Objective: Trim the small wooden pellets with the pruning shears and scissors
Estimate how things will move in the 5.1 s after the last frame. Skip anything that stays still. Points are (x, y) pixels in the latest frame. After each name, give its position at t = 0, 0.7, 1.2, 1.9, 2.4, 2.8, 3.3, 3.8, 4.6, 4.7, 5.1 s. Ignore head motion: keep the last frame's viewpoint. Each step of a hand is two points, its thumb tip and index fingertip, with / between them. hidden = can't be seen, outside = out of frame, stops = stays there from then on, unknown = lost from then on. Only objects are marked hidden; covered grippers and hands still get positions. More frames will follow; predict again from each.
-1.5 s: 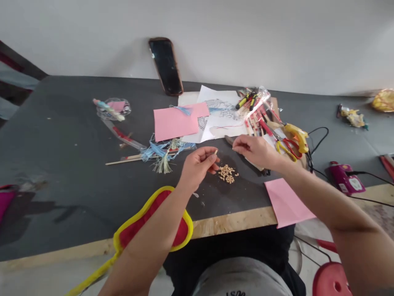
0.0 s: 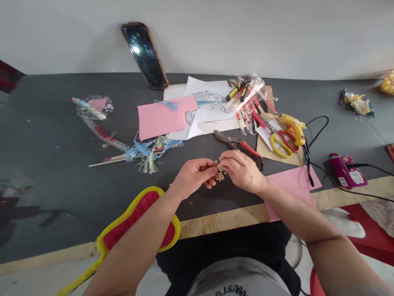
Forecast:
pruning shears with red and white handles: (237, 144) (237, 144) (237, 144) (237, 144) (237, 144) (237, 144) (235, 144) (257, 127) (225, 153) stops
short wooden stick piece: (218, 167) (219, 169) (219, 169) (219, 170) (219, 170) (218, 168) (212, 160) (205, 152) (200, 153) stops
left hand: (224, 168)/(220, 171) (223, 170)/(222, 174) (224, 172)/(221, 174) (224, 173)/(221, 175) (224, 174)/(221, 176) (221, 172)/(220, 174) (215, 160)/(216, 160) (209, 155)/(208, 152) (204, 154)/(205, 153) (204, 153)/(205, 153) (205, 154)/(206, 156)
right hand: (223, 165)/(218, 169) (224, 168)/(217, 168) (223, 167)/(217, 167) (222, 168)/(217, 169) (222, 169)/(216, 170) (226, 167)/(216, 167) (238, 155)/(242, 151) (249, 142)/(250, 142) (242, 166)/(229, 159) (240, 167)/(227, 159) (237, 163)/(227, 157)

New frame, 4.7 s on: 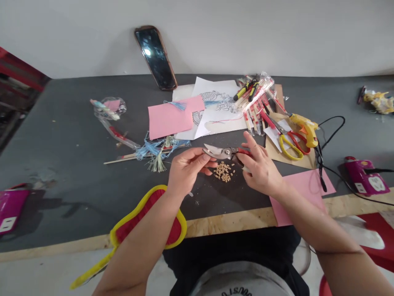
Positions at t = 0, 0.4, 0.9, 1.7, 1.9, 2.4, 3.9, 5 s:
left hand: (211, 154)/(212, 153) (212, 154)/(212, 156) (213, 156)/(214, 160) (212, 158)/(212, 160) (211, 158)/(212, 161) (213, 161)/(214, 165) (213, 158)/(214, 164) (213, 157)/(213, 161)
right hand: (247, 168)/(234, 160) (244, 164)/(233, 158) (242, 166)/(234, 146) (244, 162)/(236, 159) (244, 163)/(236, 159) (241, 162)/(233, 149) (236, 166)/(237, 165) (237, 164)/(237, 165)

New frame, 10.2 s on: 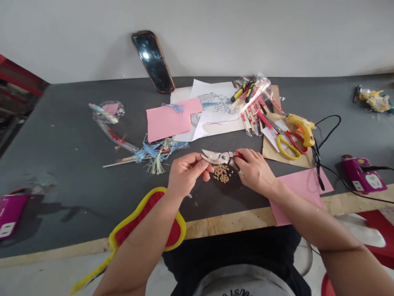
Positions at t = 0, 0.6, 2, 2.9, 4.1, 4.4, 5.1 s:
left hand: (209, 160)/(211, 167) (209, 159)/(211, 165) (212, 161)/(210, 165) (212, 162)/(212, 166) (212, 161)/(210, 166) (211, 163)/(211, 168) (214, 168)/(213, 170)

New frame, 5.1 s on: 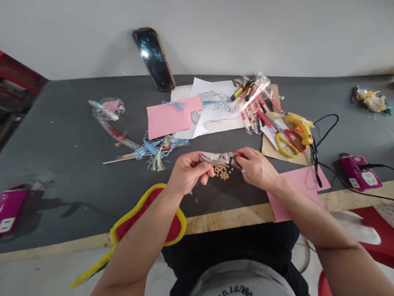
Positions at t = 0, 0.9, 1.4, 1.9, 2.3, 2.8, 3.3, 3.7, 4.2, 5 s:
pruning shears with red and white handles: (228, 158) (228, 157) (228, 160) (229, 153) (228, 156) (228, 153) (250, 136) (249, 141) (252, 144) (273, 120)
short wooden stick piece: (204, 162) (205, 161) (205, 165) (207, 155) (206, 157) (205, 154) (194, 144) (210, 151) (213, 152) (204, 146)
left hand: (214, 164)/(213, 166) (213, 162)/(211, 168) (209, 168)/(208, 172) (211, 157)/(210, 164) (209, 157)/(213, 165) (208, 154)/(211, 162) (202, 148)/(200, 146) (211, 154)/(210, 154) (211, 155)/(212, 154) (208, 150)/(206, 149)
right hand: (240, 162)/(235, 165) (242, 165)/(232, 162) (233, 165)/(232, 164) (236, 162)/(236, 161) (237, 165)/(236, 166) (239, 163)/(236, 163) (250, 147)/(251, 143) (249, 147)/(250, 141) (293, 134)/(285, 132) (259, 136)/(260, 136)

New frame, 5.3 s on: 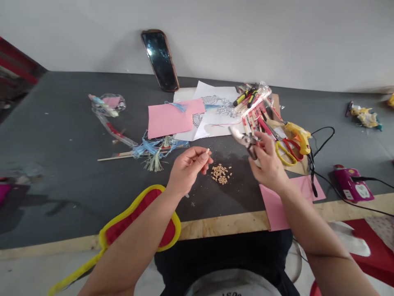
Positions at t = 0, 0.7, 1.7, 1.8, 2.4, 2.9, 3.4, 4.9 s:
pruning shears with red and white handles: (250, 142) (230, 156) (231, 160) stops
short wooden stick piece: (208, 152) (206, 156) (207, 159) (208, 160) (206, 161) (204, 166) (206, 164) (207, 163)
left hand: (211, 154)/(210, 156) (212, 156)/(213, 160) (213, 161)/(211, 168) (213, 161)/(211, 169) (210, 160)/(208, 171) (212, 169)/(209, 173) (214, 164)/(212, 171) (214, 163)/(212, 176)
right hand: (250, 158)/(244, 151) (239, 169)/(234, 162) (232, 170)/(237, 170) (233, 170)/(238, 171) (237, 168)/(234, 166) stops

